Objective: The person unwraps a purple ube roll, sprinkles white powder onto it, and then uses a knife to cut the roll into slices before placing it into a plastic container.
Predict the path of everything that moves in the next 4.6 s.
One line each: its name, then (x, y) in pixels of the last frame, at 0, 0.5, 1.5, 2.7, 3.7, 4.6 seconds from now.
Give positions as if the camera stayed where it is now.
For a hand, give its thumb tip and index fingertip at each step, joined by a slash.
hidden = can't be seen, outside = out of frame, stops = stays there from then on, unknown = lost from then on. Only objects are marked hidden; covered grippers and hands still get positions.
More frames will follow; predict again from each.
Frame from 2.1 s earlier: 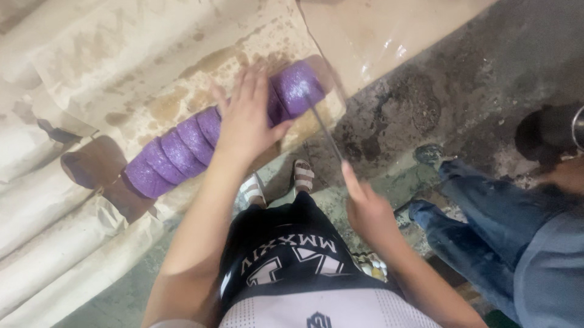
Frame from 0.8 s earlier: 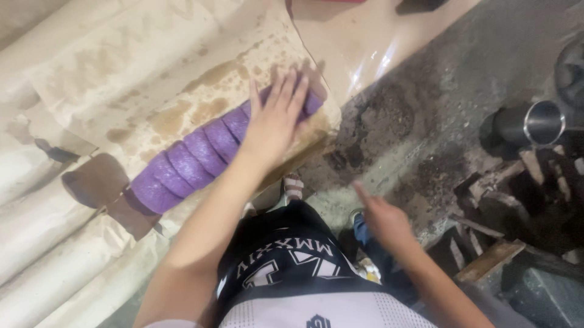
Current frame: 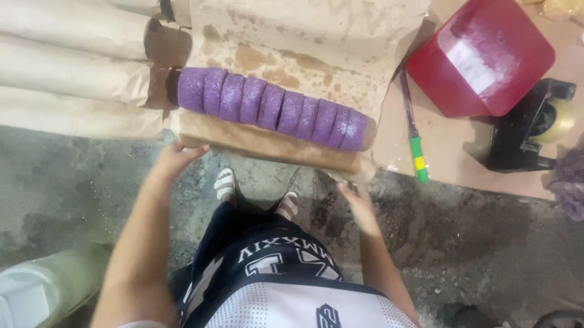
grease-stained brown wrapping paper: (292, 59) (257, 52) (233, 17) (262, 79) (156, 33) (156, 33)
brown wrapping paper with a grease streak: (73, 80) (73, 80) (73, 80) (73, 80) outside (218, 105)
left hand: (204, 149)/(189, 146) (180, 82)/(187, 60) (189, 110)/(198, 55) (236, 104)/(240, 62) outside/(22, 125) (174, 113)/(185, 86)
right hand: (344, 186)/(347, 176) (368, 106)/(355, 102) outside (334, 118)/(321, 99) (156, 159)/(112, 138) (291, 132)/(286, 104)

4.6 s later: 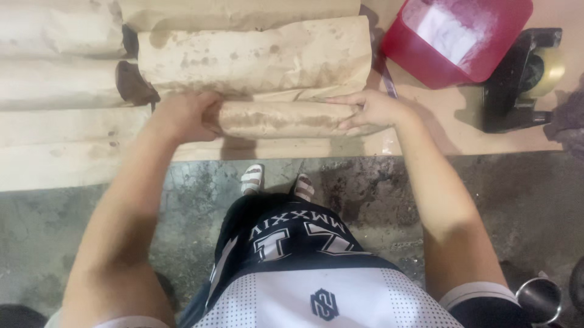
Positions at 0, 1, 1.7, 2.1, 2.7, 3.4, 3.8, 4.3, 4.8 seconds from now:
brown wrapping paper with a grease streak: (283, 118) (284, 96) (283, 112) (279, 109) (262, 108) (313, 72) (313, 72) (313, 72) (311, 38)
whole purple ube roll: hidden hidden hidden hidden (261, 126) (297, 123) (309, 122) (298, 123) (304, 106)
thin purple liner sheet: hidden hidden hidden hidden (269, 120) (317, 111) (328, 109) (316, 102) (313, 84)
left hand: (210, 129)/(217, 97) (220, 55)/(210, 53) (222, 143)/(218, 114) (237, 148)/(227, 84) (224, 181)/(209, 145) (264, 152)/(272, 100) (268, 147)/(282, 100) (259, 145)/(266, 100) (242, 85)/(235, 68)
right hand: (339, 129)/(326, 100) (318, 139)/(309, 109) (323, 132)/(332, 98) (356, 118)/(352, 118) (322, 138)/(317, 112) (376, 105)/(380, 95) (385, 103)/(387, 100) (381, 90)/(382, 86) (409, 64)/(409, 54)

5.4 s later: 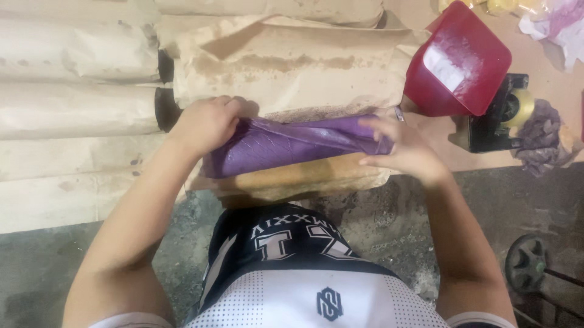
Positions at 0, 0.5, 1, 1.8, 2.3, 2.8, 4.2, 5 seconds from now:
whole purple ube roll: (297, 148) (274, 132) (274, 132) (282, 119) (275, 110) (275, 117) (337, 168) (400, 204)
thin purple liner sheet: (301, 141) (283, 177) (280, 168) (294, 158) (298, 152) (313, 150) outside (318, 184)
left hand: (234, 119)/(243, 112) (227, 210)/(220, 206) (246, 197)/(244, 172) (265, 194)/(267, 175) (265, 192)/(265, 181) (251, 143)/(258, 136) outside (286, 223)/(298, 180)
right hand: (372, 155)/(368, 125) (364, 191)/(353, 183) (321, 180)/(317, 167) (285, 133)/(264, 126) (289, 113)/(266, 102) (310, 130)/(289, 122) (353, 190)/(341, 172) (352, 206)/(363, 160)

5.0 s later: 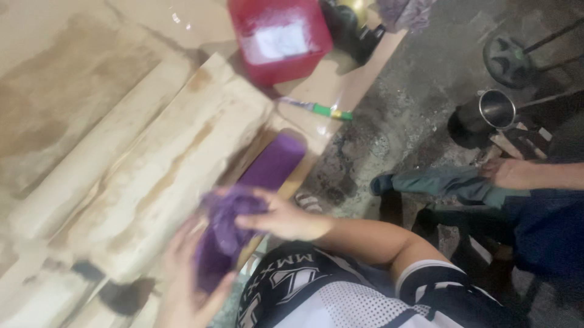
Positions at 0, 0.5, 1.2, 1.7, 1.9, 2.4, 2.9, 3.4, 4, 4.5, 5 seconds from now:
whole purple ube roll: (255, 187) (227, 255) (224, 239) (224, 239) (224, 239) (224, 239) (224, 239) (224, 239) (206, 244) (202, 237) (202, 237)
thin purple liner sheet: (228, 217) (375, 20) (361, 39) stops
left hand: (224, 275)/(194, 242) outside/(162, 307) (225, 317)/(161, 305) (240, 315)/outside (237, 320)/outside outside outside outside (190, 325)/outside (205, 319)/outside outside
right hand: (236, 221)/(217, 179) (370, 29)/outside (292, 150)/(275, 142) (274, 75)/(270, 74) (289, 66)/(281, 68) (221, 223)/(218, 222) (239, 202)/(238, 202) (249, 189)/(244, 190) (250, 165)/(243, 160) (253, 74)/(252, 71) (195, 229)/(191, 229)

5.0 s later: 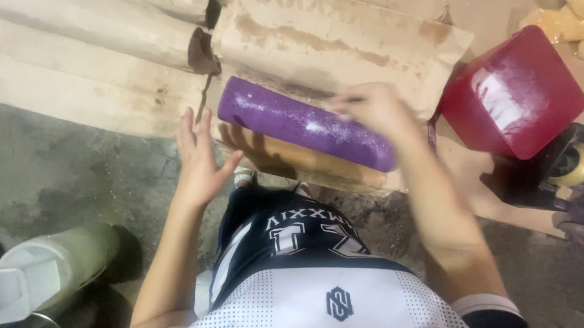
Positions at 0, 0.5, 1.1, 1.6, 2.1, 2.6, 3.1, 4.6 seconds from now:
green-handled knife: (433, 146) (433, 146) (426, 144) (438, 151) (305, 154) (293, 154) (287, 145) (274, 145)
whole purple ube roll: (308, 125) (308, 125) (308, 125) (308, 125) (283, 127) (284, 121) (275, 113) (282, 125)
left hand: (238, 154)/(202, 110) (211, 152)/(177, 100) (282, 118)/(219, 59) (273, 105)/(210, 54) (284, 131)/(290, 92) (290, 131)/(301, 90) (288, 129)/(319, 121) (268, 134)/(284, 82)
right hand: (337, 103)/(331, 98) (298, 123)/(284, 107) (417, 166)/(427, 138) (425, 181)/(432, 168) (303, 195)/(312, 163) (280, 195)/(296, 164) (277, 185)/(296, 151) (260, 195)/(278, 159)

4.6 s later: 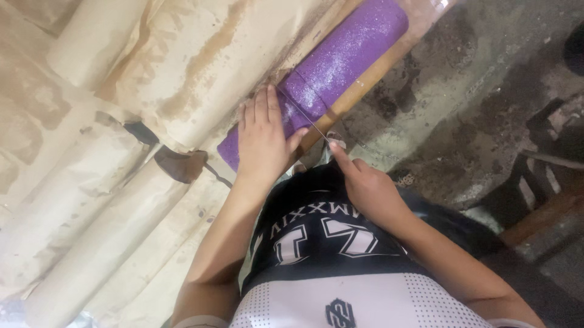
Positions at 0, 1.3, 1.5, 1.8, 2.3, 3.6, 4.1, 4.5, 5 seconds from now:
green-handled knife: (319, 132) (386, 97) (388, 93) (383, 87) (393, 114) (366, 87) (311, 117) (310, 121) (305, 116)
whole purple ube roll: (312, 84) (345, 79) (349, 75) (348, 75) (343, 87) (315, 67) (304, 67) (295, 73) (307, 63)
left hand: (306, 133)/(268, 86) (365, 91)/(335, 42) (367, 88)/(341, 39) (371, 83)/(385, 34) (357, 107)/(334, 40) (292, 145)/(244, 102) (294, 144)/(249, 106) (294, 141)/(260, 93) (293, 131)/(281, 89)
right hand: (351, 178)/(333, 145) (408, 143)/(399, 109) (412, 141)/(399, 107) (398, 134)/(393, 96) (427, 152)/(408, 119) (380, 114)/(374, 78) (351, 161)/(328, 133) (346, 162)/(321, 131) (337, 150)/(314, 121)

